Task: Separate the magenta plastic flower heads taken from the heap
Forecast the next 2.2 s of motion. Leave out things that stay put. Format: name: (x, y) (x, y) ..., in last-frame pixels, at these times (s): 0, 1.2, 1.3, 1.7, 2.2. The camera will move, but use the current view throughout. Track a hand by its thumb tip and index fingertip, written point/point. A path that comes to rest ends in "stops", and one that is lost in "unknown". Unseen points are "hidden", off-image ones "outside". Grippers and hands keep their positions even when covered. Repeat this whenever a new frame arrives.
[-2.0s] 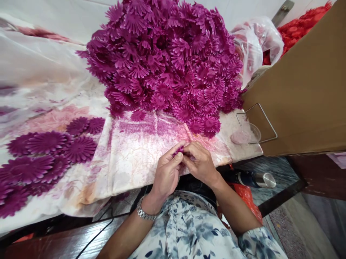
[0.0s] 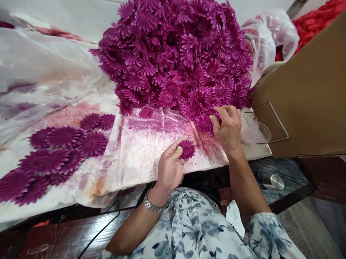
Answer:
right hand: (215, 115)/(214, 112) (211, 119)/(218, 110) (203, 124)/(214, 113) (202, 127)/(210, 121) (209, 125)/(212, 127)

